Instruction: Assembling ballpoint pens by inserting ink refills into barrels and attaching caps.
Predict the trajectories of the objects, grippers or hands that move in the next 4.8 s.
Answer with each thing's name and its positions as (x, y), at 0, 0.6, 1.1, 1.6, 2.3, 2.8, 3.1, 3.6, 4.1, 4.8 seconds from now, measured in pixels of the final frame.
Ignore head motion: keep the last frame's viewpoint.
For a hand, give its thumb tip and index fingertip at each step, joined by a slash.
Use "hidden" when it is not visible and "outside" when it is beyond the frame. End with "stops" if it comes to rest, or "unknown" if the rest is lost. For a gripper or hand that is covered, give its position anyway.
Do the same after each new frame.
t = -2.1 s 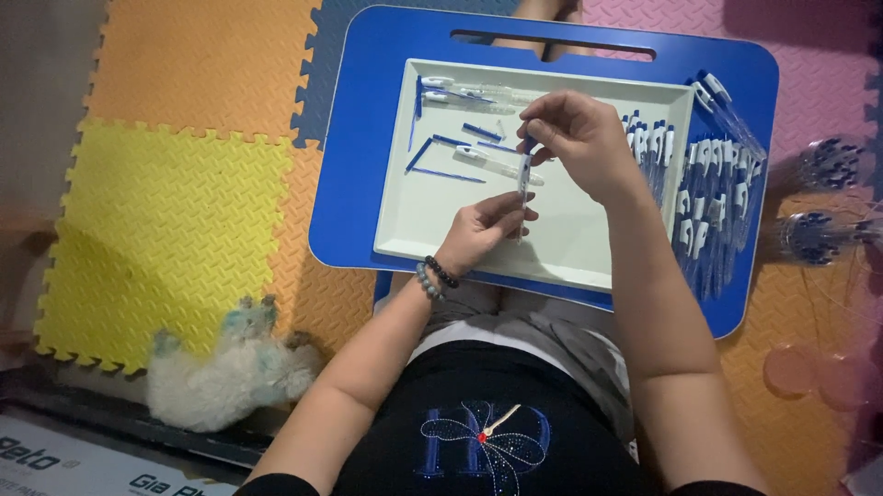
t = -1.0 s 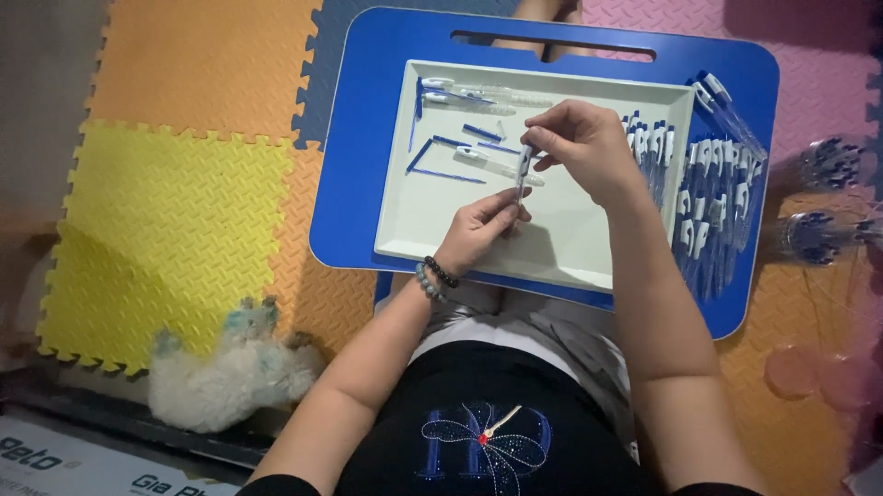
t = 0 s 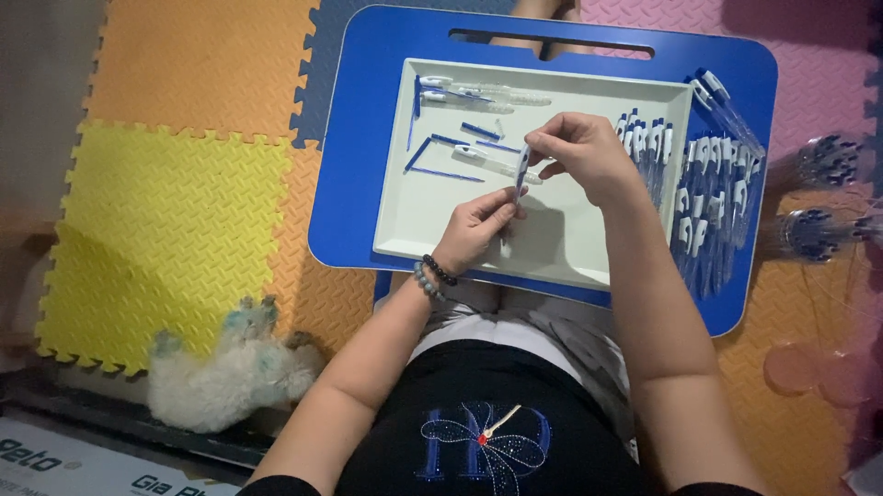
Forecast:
left hand: (511, 208)/(520, 193) (511, 209)/(520, 192) (511, 209)/(520, 192) (511, 208)/(519, 191) (510, 205)/(519, 190) (514, 208)/(519, 191) (514, 209)/(519, 190) (517, 214)/(521, 197) (514, 212)/(520, 195) (521, 224)/(531, 202)
right hand: (531, 137)/(534, 143) (525, 138)/(533, 146) (523, 139)/(539, 147) (525, 139)/(537, 147) (528, 136)/(525, 138) (532, 132)/(532, 138) (532, 134)/(535, 140) (532, 121)/(531, 122) (525, 110)/(519, 116) (624, 133)/(634, 104)

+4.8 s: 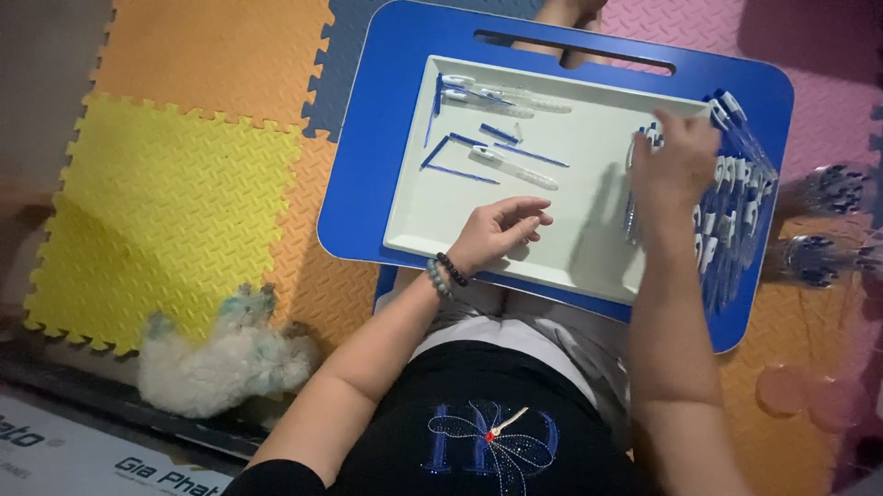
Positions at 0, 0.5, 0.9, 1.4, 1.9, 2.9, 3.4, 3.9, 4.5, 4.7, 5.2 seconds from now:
clear pen barrel with white clip: (515, 168) (512, 161) (519, 165) (523, 172) (528, 183) (542, 186) (541, 183) (511, 172) (528, 180) (536, 186) (546, 192)
blue ink refill: (531, 154) (531, 154) (531, 154) (531, 154) (531, 154) (531, 154) (531, 154) (534, 161) (577, 147) (589, 136) (611, 104)
small white pen insert: (519, 131) hidden hidden hidden (542, 113) (554, 133) (550, 134) hidden hidden hidden hidden
left hand: (534, 225)/(545, 203) (534, 220)/(545, 204) (521, 198)/(514, 177) (525, 203)/(524, 180) (523, 207)/(528, 173) (526, 215)/(535, 178) (525, 211)/(535, 181) (513, 196)/(511, 176) (521, 208)/(529, 180) (526, 212)/(534, 183) (535, 215)/(545, 191)
right hand: (642, 141)/(654, 113) (512, 148)/(510, 141) (515, 169)/(516, 131) (527, 130)/(526, 126) (553, 122)/(548, 110) (558, 127)/(564, 119) (554, 133)/(556, 134) (537, 157)/(539, 156) (574, 156)/(592, 92) (582, 147)/(611, 76) (607, 94)/(645, 45)

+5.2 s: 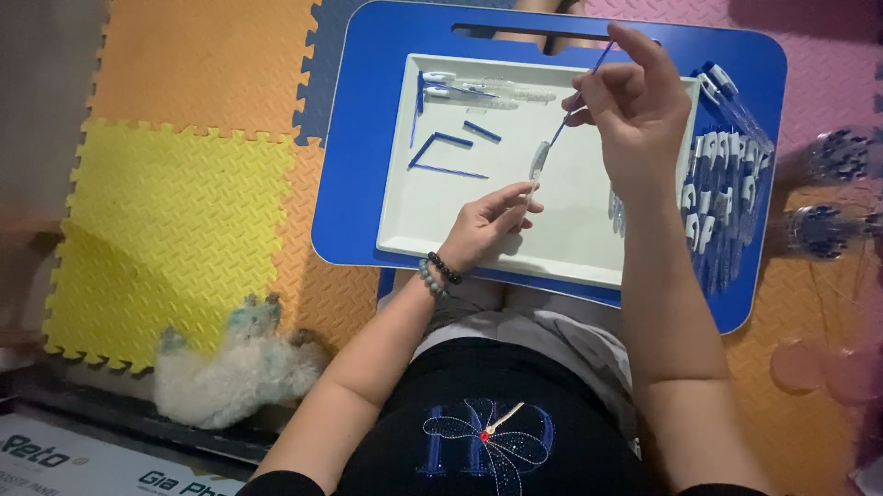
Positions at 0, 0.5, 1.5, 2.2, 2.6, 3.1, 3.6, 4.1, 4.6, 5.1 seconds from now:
blue pen plunger cap: (481, 131) (481, 131) (481, 131) (525, 115) (565, 122) (568, 138) (579, 114) (569, 117) (560, 124) (553, 129)
right hand: (584, 83)/(615, 30) (572, 90)/(599, 37) (573, 98)/(576, 91) (533, 123)/(532, 102) (564, 138)/(573, 90) (573, 135)/(578, 112) (577, 110)/(602, 88) (567, 114)/(580, 89) (561, 125)/(563, 98) (557, 120)/(549, 104)

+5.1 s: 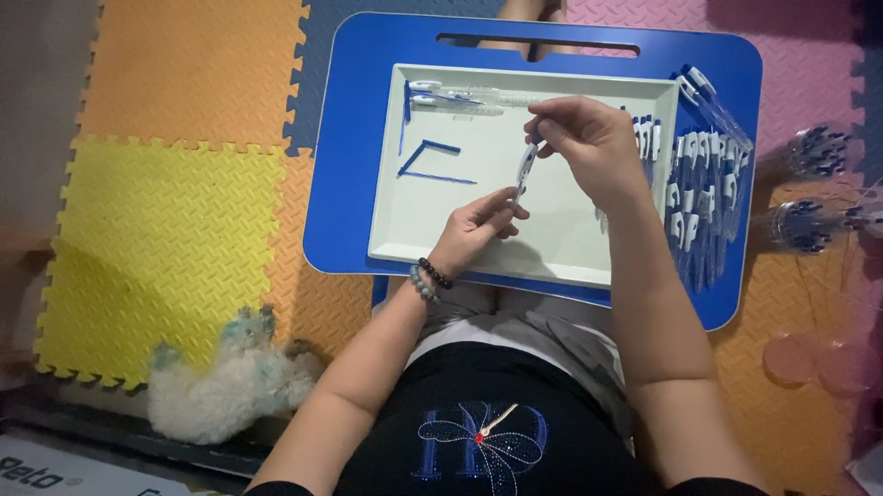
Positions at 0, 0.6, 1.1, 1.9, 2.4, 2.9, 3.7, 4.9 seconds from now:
clear pen barrel with white clip: (457, 105) (457, 105) (457, 105) (457, 105) (457, 105) (457, 105) (457, 105) (475, 117)
right hand: (541, 125)/(533, 109) (532, 132)/(532, 120) (533, 135)/(533, 131) (544, 139)/(543, 136) (540, 136)/(545, 139) (542, 135)/(548, 137) (525, 138)/(525, 121) (513, 125)/(513, 122)

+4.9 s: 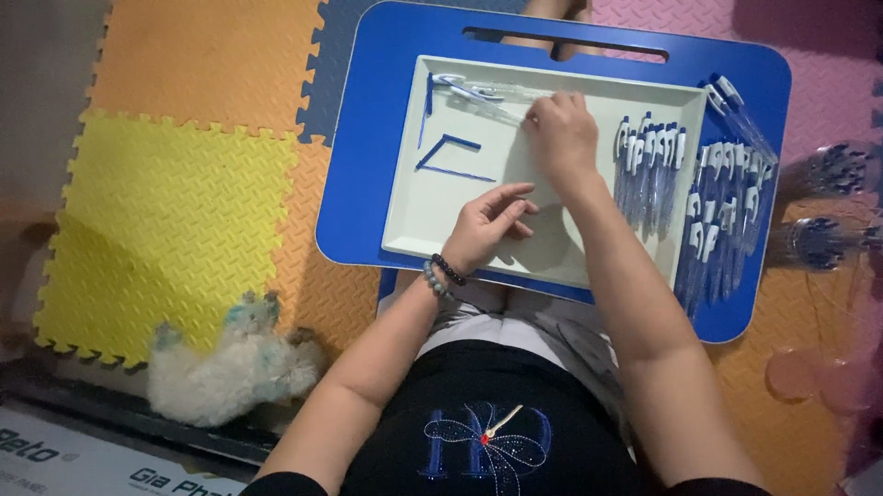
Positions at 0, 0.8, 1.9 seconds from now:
clear pen barrel with white clip: (494, 109) (507, 176) (532, 183)
right hand: (533, 120)/(534, 117) (564, 108)/(562, 102) (560, 143)/(567, 129)

